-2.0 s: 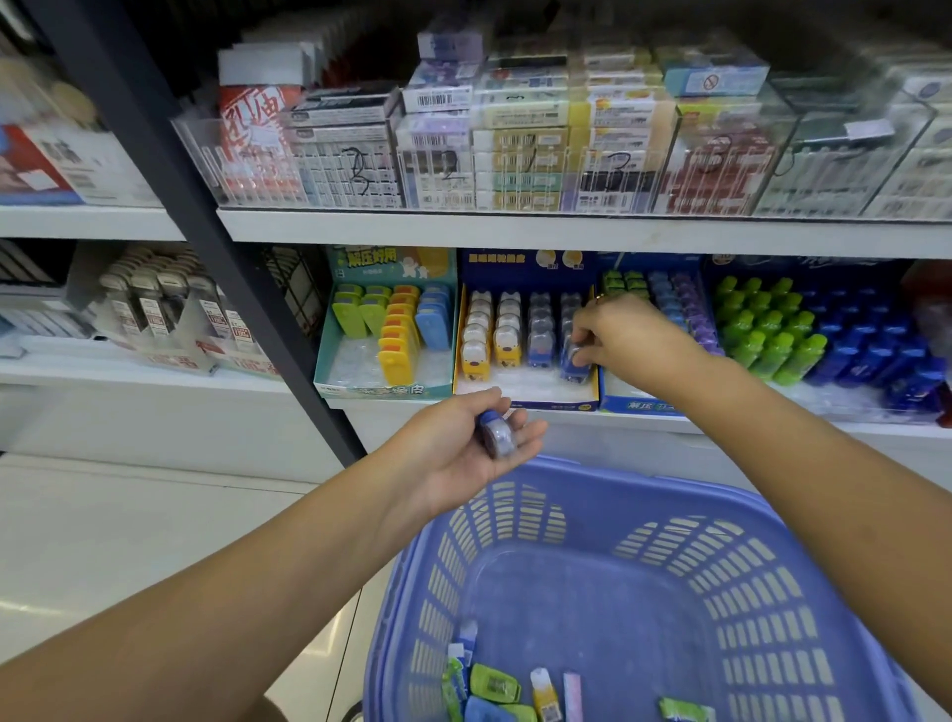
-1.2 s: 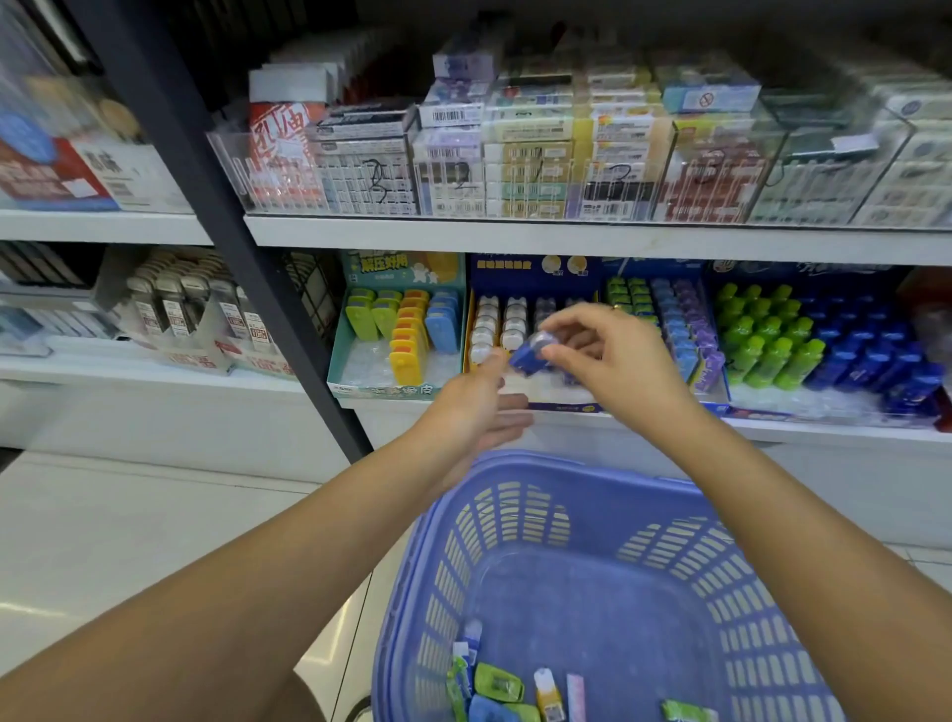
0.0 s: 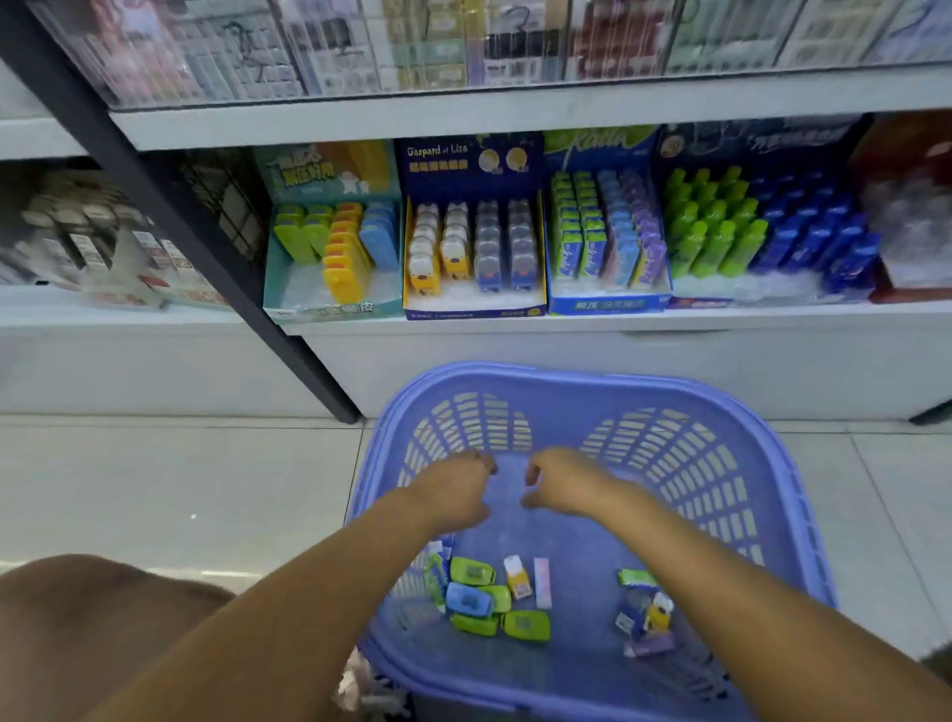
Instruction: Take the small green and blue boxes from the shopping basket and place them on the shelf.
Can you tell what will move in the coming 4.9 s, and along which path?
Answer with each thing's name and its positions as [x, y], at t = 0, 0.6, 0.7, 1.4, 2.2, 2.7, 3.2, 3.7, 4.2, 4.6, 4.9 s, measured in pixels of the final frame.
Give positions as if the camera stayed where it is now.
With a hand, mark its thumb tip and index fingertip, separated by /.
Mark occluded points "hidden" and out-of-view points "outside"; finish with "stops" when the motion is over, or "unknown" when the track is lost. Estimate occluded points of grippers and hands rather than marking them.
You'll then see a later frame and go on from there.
lime green eraser case: [525, 625] hidden hidden hidden [524, 420] [468, 338] [286, 221] [297, 249] [294, 254] [279, 249] [279, 249]
lime green eraser case: [472, 570] [481, 594] [483, 598] [493, 622] [500, 439] [374, 371] [259, 331] [238, 328] [254, 308] [256, 297] [249, 311]
lime green eraser case: [474, 624] hidden hidden hidden [470, 418] [325, 345] [200, 308] [175, 307] [196, 286] [206, 277] [188, 271]
light blue eraser case: [469, 600] [469, 600] [469, 600] [459, 629] [480, 438] [352, 365] [242, 331] [221, 329] [243, 313] [253, 300] [242, 296]
left hand: [488, 501]/[493, 460] [459, 600]/[471, 554] [460, 602]/[465, 567] [479, 659]/[468, 634] [504, 438]/[509, 431] [392, 367]/[390, 366] [286, 323]/[285, 325] [271, 330]/[265, 326] [291, 313]/[273, 306] [302, 314]/[291, 291] [285, 296]/[285, 279]
right hand: [522, 496]/[529, 481] [517, 615]/[492, 590] [510, 619]/[501, 603] [517, 605]/[516, 611] [518, 424]/[508, 424] [473, 342]/[462, 317] [292, 215]/[288, 185] [297, 244]/[296, 224] [309, 230]/[307, 234] [257, 297]/[263, 301] [267, 286]/[274, 280]

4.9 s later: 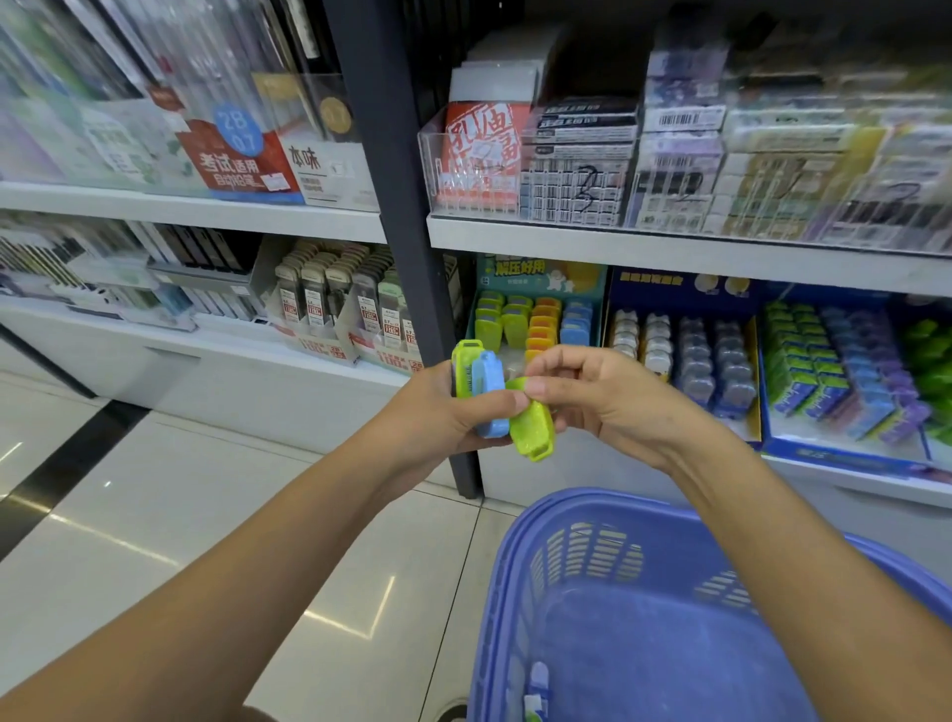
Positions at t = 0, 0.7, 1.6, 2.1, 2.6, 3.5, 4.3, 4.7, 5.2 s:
lime green eraser case: [531, 423] [511, 343] [510, 340] hidden hidden hidden [513, 337] stops
lime green eraser case: [466, 366] [449, 375] [455, 377] [467, 374] [508, 294] [486, 345] stops
light blue eraser case: [489, 392] [475, 402] [481, 410] [490, 413] [453, 390] [443, 396] [468, 385] [584, 335] [575, 349]
left hand: [527, 398]/[519, 376] [513, 400]/[483, 388] [510, 414]/[483, 398] [518, 432]/[506, 396] [479, 368]/[471, 391] [467, 397]/[453, 395] [465, 367]/[474, 381] [542, 370]/[529, 356] [559, 415]/[553, 343]
right hand: [526, 390]/[520, 380] [521, 330]/[512, 313] [530, 329]/[535, 328] [463, 391]/[460, 378] [500, 293]/[492, 286] [488, 338]/[490, 322] [509, 353]/[466, 310] [587, 336]/[581, 299] [581, 344]/[577, 326]

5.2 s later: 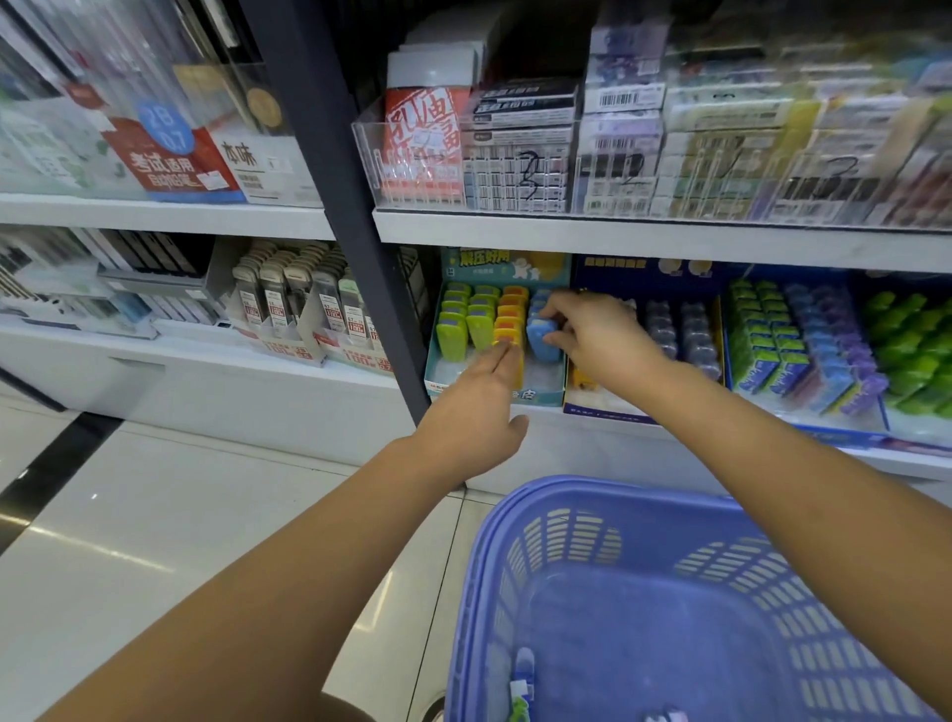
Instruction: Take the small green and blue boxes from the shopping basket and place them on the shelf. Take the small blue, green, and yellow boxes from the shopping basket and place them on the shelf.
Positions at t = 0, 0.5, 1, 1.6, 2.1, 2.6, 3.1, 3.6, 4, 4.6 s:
lime green eraser case: hidden hidden outside outside outside outside [706, 602] [810, 493] [772, 452] [757, 437]
yellow eraser with white cap: hidden outside outside outside outside [666, 680] [670, 559] [722, 508] [717, 482] [705, 474]
pink and blue rectangular eraser: hidden outside outside hidden hidden hidden hidden [886, 493] [893, 438] [881, 389]
blue eraser with clear cap: [524, 665] [524, 665] [524, 665] hidden hidden outside [655, 570] [706, 463] [696, 441] [691, 430]
left hand: [527, 406]/[518, 333] [529, 403]/[520, 330] [567, 445]/[568, 414] [555, 671]/[537, 667] [555, 660]/[535, 639] outside [663, 520]/[710, 532] [756, 504]/[764, 508] [753, 477]/[748, 474] [744, 467]/[743, 466]
right hand: [548, 333]/[544, 315] [560, 334]/[546, 321] [582, 375]/[574, 343] outside/[644, 694] outside/[628, 708] [656, 704]/[653, 677] [685, 549]/[648, 499] [859, 418]/[801, 416] [903, 409]/[849, 424] [871, 389]/[889, 356]

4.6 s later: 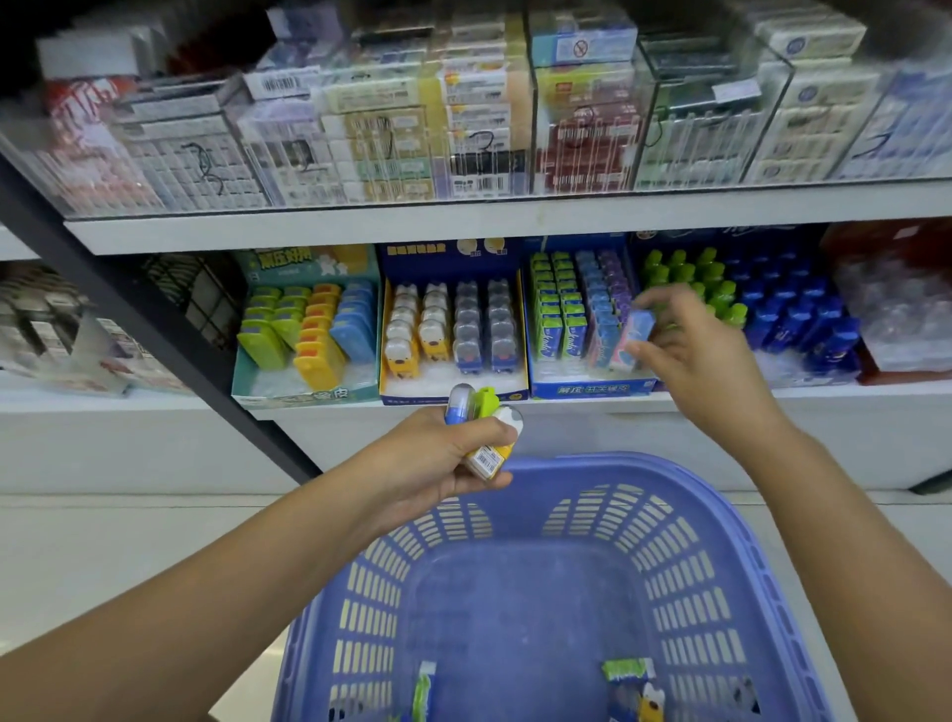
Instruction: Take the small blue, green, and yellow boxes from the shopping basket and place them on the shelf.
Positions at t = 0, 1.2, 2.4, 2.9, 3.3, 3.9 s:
lime green eraser case: [486, 403] [447, 391] [358, 407] [255, 347] [284, 339] hidden
yellow eraser with white cap: [494, 444] [482, 434] [426, 356] [429, 355] stops
pink and blue rectangular eraser: [632, 339] [608, 356] stops
blue eraser with clear cap: [460, 405] [426, 395] [322, 398] [230, 390] [174, 409] [194, 405]
left hand: [516, 431]/[514, 431] [497, 400]/[471, 387] [367, 394]/[382, 397] [238, 357]/[277, 377] [116, 370]/[162, 399] [125, 374]/[203, 385]
right hand: [626, 341]/[632, 309] [480, 396]/[480, 409] [403, 353]/[393, 329] [270, 357]/[260, 324] [291, 322]/[291, 307] [283, 332]/[290, 322]

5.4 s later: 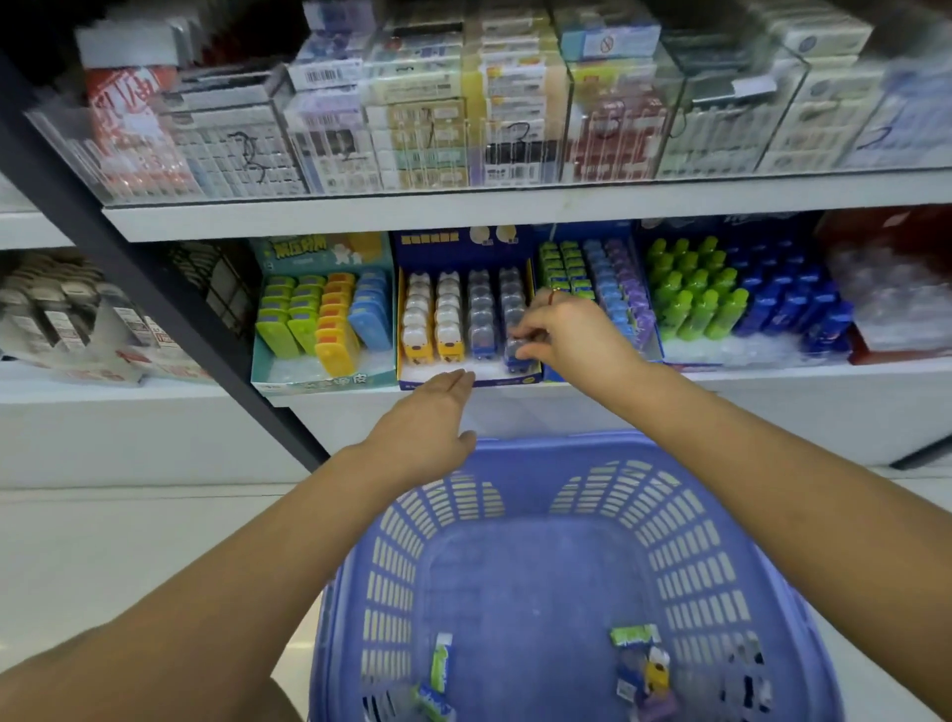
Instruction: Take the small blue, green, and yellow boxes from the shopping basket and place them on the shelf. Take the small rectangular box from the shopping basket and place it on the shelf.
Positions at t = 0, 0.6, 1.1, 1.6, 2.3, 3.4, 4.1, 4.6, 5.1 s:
blue eraser with clear cap: [631, 679] [617, 693] [609, 701] [589, 717] [606, 460] [507, 328] [481, 356] stops
green and blue rectangular eraser: [634, 634] [634, 634] hidden hidden [580, 459] [409, 394] [382, 391] [426, 413] [532, 317]
yellow eraser with white cap: [657, 670] [657, 670] hidden hidden [582, 496] [409, 438] [366, 431] [394, 464] [446, 408]
purple rectangular eraser: [656, 707] [656, 707] [653, 710] [650, 714] [598, 507] [382, 410] [346, 413] [379, 439] [423, 401]
pair of green and blue rectangular erasers: [437, 682] [437, 682] [454, 721] outside [555, 539] [365, 440] [328, 438] [353, 465] [405, 426]
left hand: [477, 424]/[471, 360] [446, 687]/[485, 619] [435, 717]/[444, 663] outside [560, 507]/[579, 519] [420, 374]/[426, 387] [388, 384]/[407, 388] [433, 397]/[457, 411] [460, 366]/[476, 373]
right hand: [520, 347]/[515, 328] [622, 693]/[621, 599] [609, 708]/[612, 684] outside [571, 468]/[576, 490] [507, 305]/[507, 304] [483, 356]/[493, 338] [412, 416]/[403, 375] [562, 304]/[550, 298]

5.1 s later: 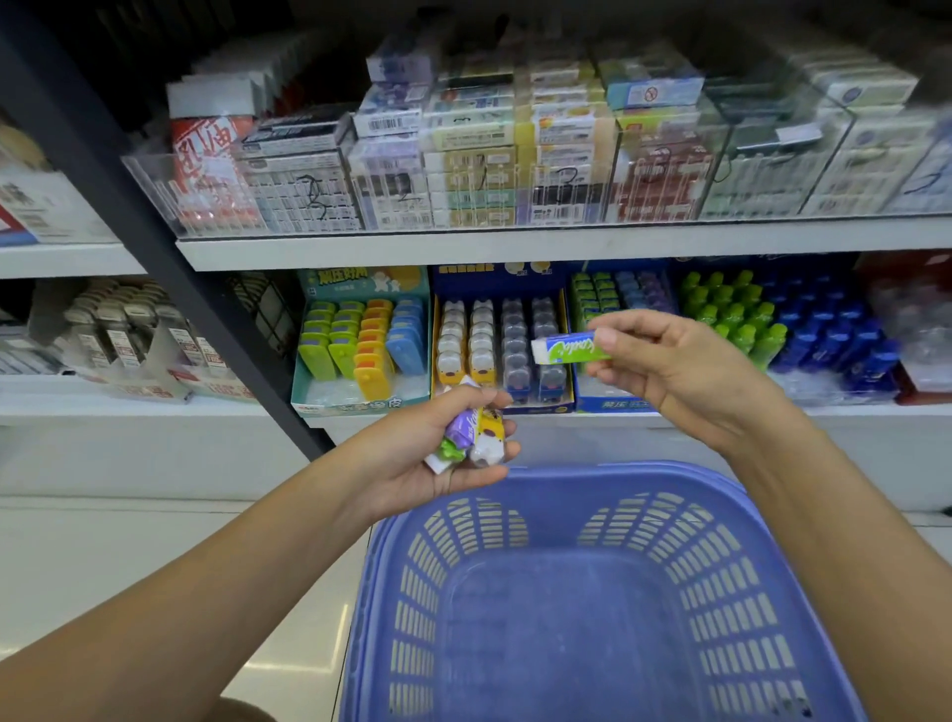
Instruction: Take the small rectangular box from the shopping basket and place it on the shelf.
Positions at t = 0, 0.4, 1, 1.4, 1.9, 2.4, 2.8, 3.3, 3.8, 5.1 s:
green and blue rectangular eraser: [571, 348] [628, 354] [597, 364] stops
yellow eraser with white cap: [488, 436] [510, 426] [511, 415] [509, 405] [466, 367] [487, 376] [485, 386] hidden hidden hidden
purple rectangular eraser: [463, 427] [484, 418] [479, 420] [478, 415] [419, 413] [390, 397] [411, 400] [468, 401] [586, 361] hidden
pair of green and blue rectangular erasers: [446, 453] [468, 442] [462, 438] [464, 438] [407, 433] [371, 420] [385, 424] [441, 429] [522, 419] [510, 417]
left hand: [497, 393]/[513, 401] [519, 384]/[535, 393] [513, 405]/[536, 387] [506, 396]/[527, 368] [445, 388]/[460, 349] [393, 357]/[421, 363] [408, 376]/[439, 372] [467, 380]/[485, 385] [537, 380]/[549, 367] [521, 383]/[554, 386]
right hand: [601, 336]/[588, 329] [643, 356]/[632, 328] [601, 348]/[599, 334] [517, 380]/[539, 387] [461, 380]/[468, 369] [481, 364]/[469, 351] [481, 378]/[482, 362] [478, 399]/[499, 391] [594, 386]/[607, 382] [611, 335]/[632, 336]

